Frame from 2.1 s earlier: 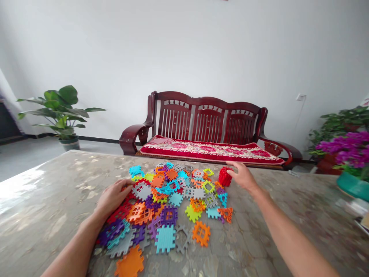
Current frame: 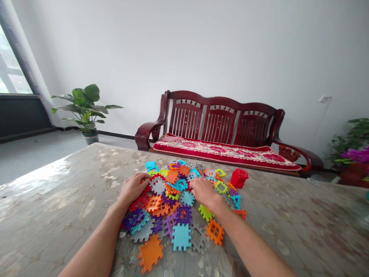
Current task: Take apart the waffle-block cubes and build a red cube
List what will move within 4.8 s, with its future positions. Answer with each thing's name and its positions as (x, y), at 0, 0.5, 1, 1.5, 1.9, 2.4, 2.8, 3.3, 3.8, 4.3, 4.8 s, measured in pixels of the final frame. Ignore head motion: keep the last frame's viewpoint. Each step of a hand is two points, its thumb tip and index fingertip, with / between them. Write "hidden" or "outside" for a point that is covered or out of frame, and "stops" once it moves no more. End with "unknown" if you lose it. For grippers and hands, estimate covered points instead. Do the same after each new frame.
solid red waffle block: hidden (195, 181) (208, 182) (206, 181) (225, 169) (240, 170) hidden hidden hidden hidden hidden
left hand: (147, 180)/(151, 179) (147, 180)/(150, 179) (147, 180)/(151, 178) (147, 180)/(150, 178) (148, 180)/(150, 178) (148, 180)/(150, 178) (150, 178)/(152, 176) (165, 180)/(167, 176) (152, 164)/(151, 161) (161, 166)/(164, 166) (152, 169)/(154, 168)
right hand: (194, 190)/(190, 190) (199, 185)/(198, 188) (219, 178)/(216, 177) (207, 187)/(203, 175) (222, 174)/(222, 164) (244, 172)/(241, 167) (229, 196)/(225, 190) (208, 194)/(203, 189) (217, 188)/(214, 182) (218, 187)/(213, 187) (224, 185)/(216, 188)

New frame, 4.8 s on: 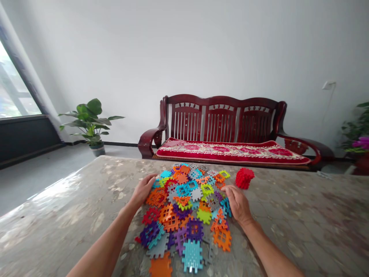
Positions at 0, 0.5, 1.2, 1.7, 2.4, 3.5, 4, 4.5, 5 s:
left hand: (156, 177)/(159, 176) (151, 184)/(154, 180) stops
right hand: (228, 188)/(221, 191) (214, 175)/(213, 170) (184, 162)/(184, 160) (176, 168)/(177, 173) (197, 171)/(195, 171) (237, 181)/(259, 172) (241, 182)/(261, 173) (241, 183)/(263, 175) (254, 184)/(264, 178)

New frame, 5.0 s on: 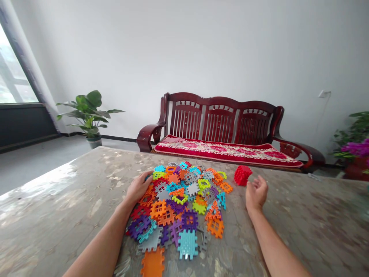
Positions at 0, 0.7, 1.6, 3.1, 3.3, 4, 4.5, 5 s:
red openwork waffle block: hidden hidden (159, 176) (160, 172) (172, 174) (191, 183) (245, 165) (244, 169)
left hand: (152, 176)/(154, 172) (151, 176)/(153, 170) (152, 179)/(155, 176) (156, 173)/(155, 173) (165, 175)/(165, 176) (180, 186)/(181, 185) (133, 176)/(132, 174) (136, 177)/(136, 175)
right hand: (248, 180)/(257, 175) outside/(136, 246) (204, 186)/(201, 181) (193, 191)/(189, 187) (195, 190)/(193, 183) (194, 189)/(194, 180) (244, 167)/(248, 165) (239, 171)/(253, 165)

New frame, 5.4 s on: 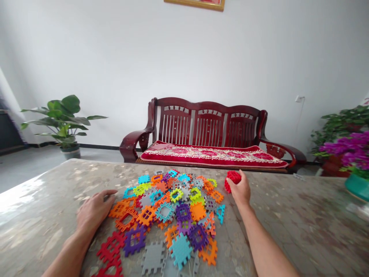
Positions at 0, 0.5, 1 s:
right hand: (229, 177)/(239, 170) (229, 176)/(240, 167) (154, 201)/(150, 199)

